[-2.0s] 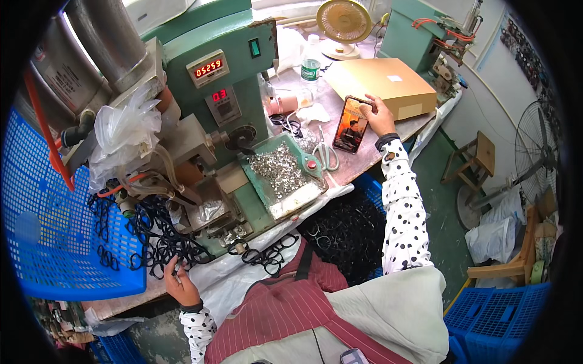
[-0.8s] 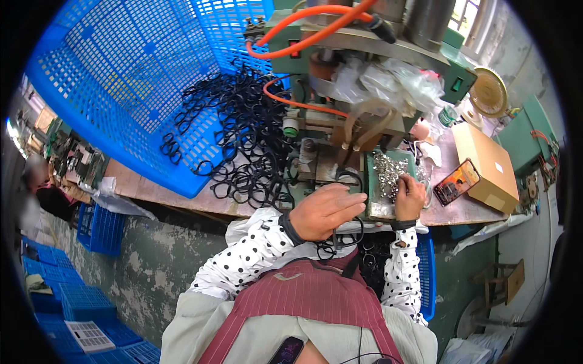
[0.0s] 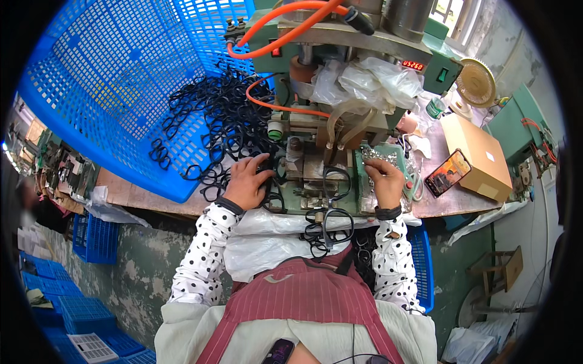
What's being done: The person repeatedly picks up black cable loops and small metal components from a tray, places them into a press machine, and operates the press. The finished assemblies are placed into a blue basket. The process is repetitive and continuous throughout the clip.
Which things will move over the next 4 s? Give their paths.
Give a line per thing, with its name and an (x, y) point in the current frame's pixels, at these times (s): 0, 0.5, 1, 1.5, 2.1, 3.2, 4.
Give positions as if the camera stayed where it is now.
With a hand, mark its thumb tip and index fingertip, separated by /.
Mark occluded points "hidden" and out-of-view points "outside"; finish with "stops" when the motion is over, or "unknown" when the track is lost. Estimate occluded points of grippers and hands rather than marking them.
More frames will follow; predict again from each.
smartphone in pink case: (447, 173) (447, 173) (447, 173) (451, 169) (437, 163) (423, 172) (423, 172)
black eyeglass frame: hidden (226, 136) (269, 196) (260, 212) (261, 208) (333, 204) (345, 205)
left hand: (261, 184)/(273, 174) (231, 135)/(232, 136) (265, 188)/(265, 179) (253, 201)/(258, 196) (263, 201)/(262, 195) (328, 213)/(350, 202) (248, 210)/(246, 206)
right hand: (368, 169)/(367, 162) (343, 172)/(354, 156) (335, 165)/(348, 147) (439, 171)/(454, 170) (436, 174)/(441, 177) (395, 164)/(399, 158) (391, 174)/(392, 171)

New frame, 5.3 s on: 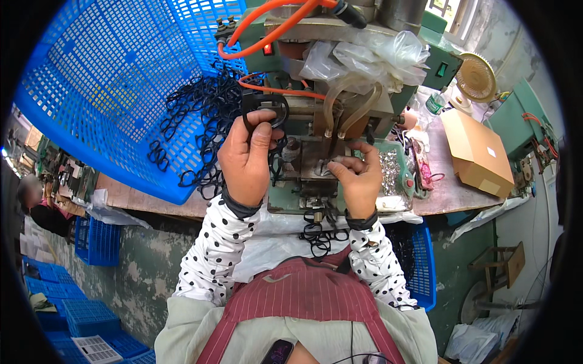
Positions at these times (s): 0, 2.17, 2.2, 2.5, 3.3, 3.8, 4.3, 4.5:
black eyeglass frame: (265, 111) (334, 211) (334, 211) (334, 211) hidden hidden hidden hidden
black eyeglass frame: hidden (269, 176) (291, 185) (318, 181) (338, 202) stops
left hand: (263, 123)/(270, 116) (262, 173)/(258, 157) (280, 183)/(285, 167) (332, 211)/(346, 197) (329, 213)/(351, 203) (263, 158)/(254, 150) (213, 123)/(205, 124) (202, 128)/(196, 123)
right hand: (331, 164)/(349, 145) (364, 163)/(364, 156) (360, 163)/(359, 156) (337, 170)/(348, 151) (380, 173)/(386, 167) (389, 166)/(391, 164) (389, 166)/(391, 164) (380, 163)/(381, 157)

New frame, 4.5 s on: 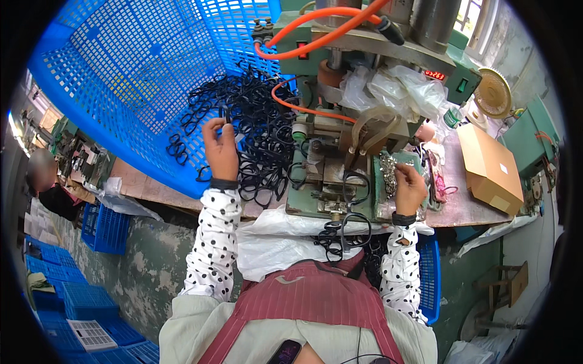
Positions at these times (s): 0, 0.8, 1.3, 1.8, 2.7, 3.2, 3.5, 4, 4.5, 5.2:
black eyeglass frame: (226, 121) (346, 200) (354, 208) (354, 209) (354, 209) hidden hidden hidden hidden hidden
black eyeglass frame: hidden hidden hidden hidden (284, 164) (307, 191) (293, 119) (288, 121) (297, 119) (291, 117)
left hand: (227, 125)/(222, 120) (346, 229)/(365, 221) (344, 221)/(367, 215) (294, 180)/(297, 171) (276, 170)/(287, 152) (311, 179)/(319, 170) (296, 126)/(300, 121) stops
right hand: (397, 172)/(398, 167) (351, 166)/(370, 145) (393, 178)/(400, 174) (400, 174)/(404, 174) (381, 171)/(386, 164) (363, 164)/(368, 154) (389, 167)/(395, 161) (393, 173)/(398, 168) (393, 169)/(395, 163) (351, 169)/(365, 160)

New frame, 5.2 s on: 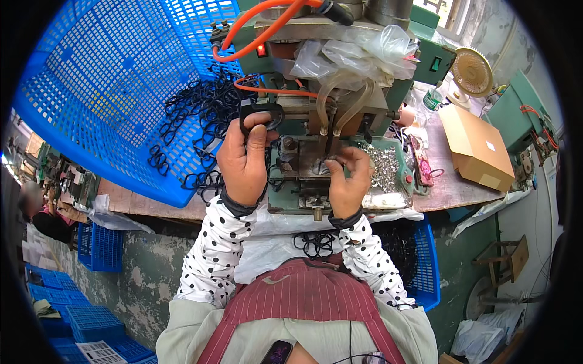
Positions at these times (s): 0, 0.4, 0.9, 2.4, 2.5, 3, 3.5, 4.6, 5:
black eyeglass frame: (261, 116) (266, 120) (335, 201) (328, 202) (328, 202) hidden hidden hidden hidden
black eyeglass frame: hidden hidden hidden hidden (235, 146) (263, 133) (332, 195) (335, 205) (335, 205)
left hand: (260, 125)/(265, 118) (262, 130)/(267, 121) (327, 210)/(348, 202) (240, 156)/(240, 151) (238, 148)/(238, 145) (264, 137)/(267, 129) (321, 211)/(343, 202) (248, 153)/(245, 148) (234, 147)/(230, 148)
right hand: (328, 162)/(342, 151) (326, 156)/(341, 149) (397, 161)/(401, 156) (371, 162)/(371, 157) (367, 161)/(368, 155) (330, 164)/(344, 148) (352, 156)/(368, 141) (395, 166)/(396, 161) (385, 164)/(386, 161)

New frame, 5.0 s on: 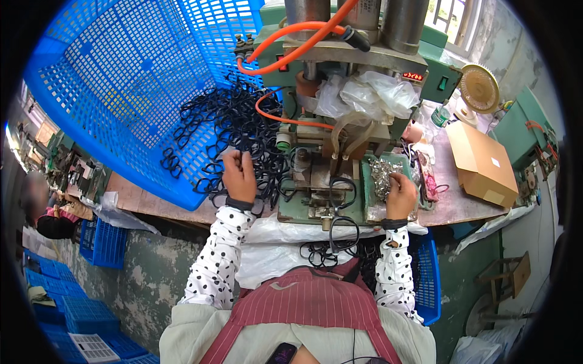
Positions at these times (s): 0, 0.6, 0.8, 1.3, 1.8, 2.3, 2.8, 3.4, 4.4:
black eyeglass frame: (241, 151) (325, 190) (330, 204) (284, 155) (308, 166) (343, 213) (343, 215) (343, 215) hidden
black eyeglass frame: hidden hidden hidden hidden hidden hidden hidden (243, 145) (336, 206)
left hand: (248, 156)/(244, 156) (340, 218)/(352, 207) (338, 234)/(352, 228) (281, 160)/(284, 145) (304, 183)/(316, 163) (333, 223)/(357, 214) (275, 151)/(272, 151) (248, 145)/(243, 149) (330, 224)/(347, 216)
right hand: (392, 179)/(393, 176) (374, 180)/(375, 171) (373, 181)/(371, 172) (339, 176)/(352, 165) (336, 171)/(355, 157) (393, 193)/(403, 191) (399, 182)/(401, 181) (391, 180)/(393, 175) (347, 170)/(361, 157)

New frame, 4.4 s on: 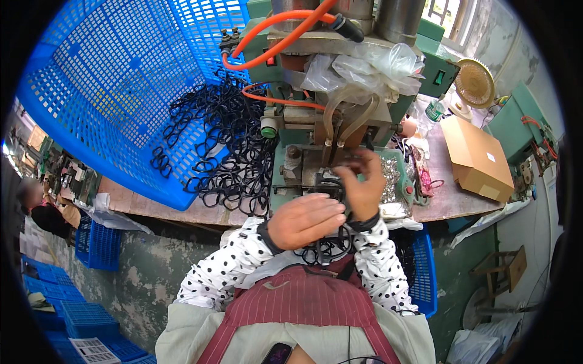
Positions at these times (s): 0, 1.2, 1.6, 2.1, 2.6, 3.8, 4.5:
black eyeglass frame: hidden (264, 231) (259, 221) (265, 184) (312, 184) (336, 213) (339, 217)
left hand: (324, 223)/(341, 215) (271, 234)/(267, 223) (266, 221)/(257, 215) (261, 188)/(261, 172) (310, 209)/(326, 195) (326, 219)/(348, 211) (228, 175)/(234, 172)
right hand: (340, 166)/(355, 153) (389, 174)/(390, 171) (388, 171)/(388, 168) (338, 175)/(349, 157) (330, 167)/(352, 143) (378, 179)/(386, 175) (389, 171)/(390, 167)

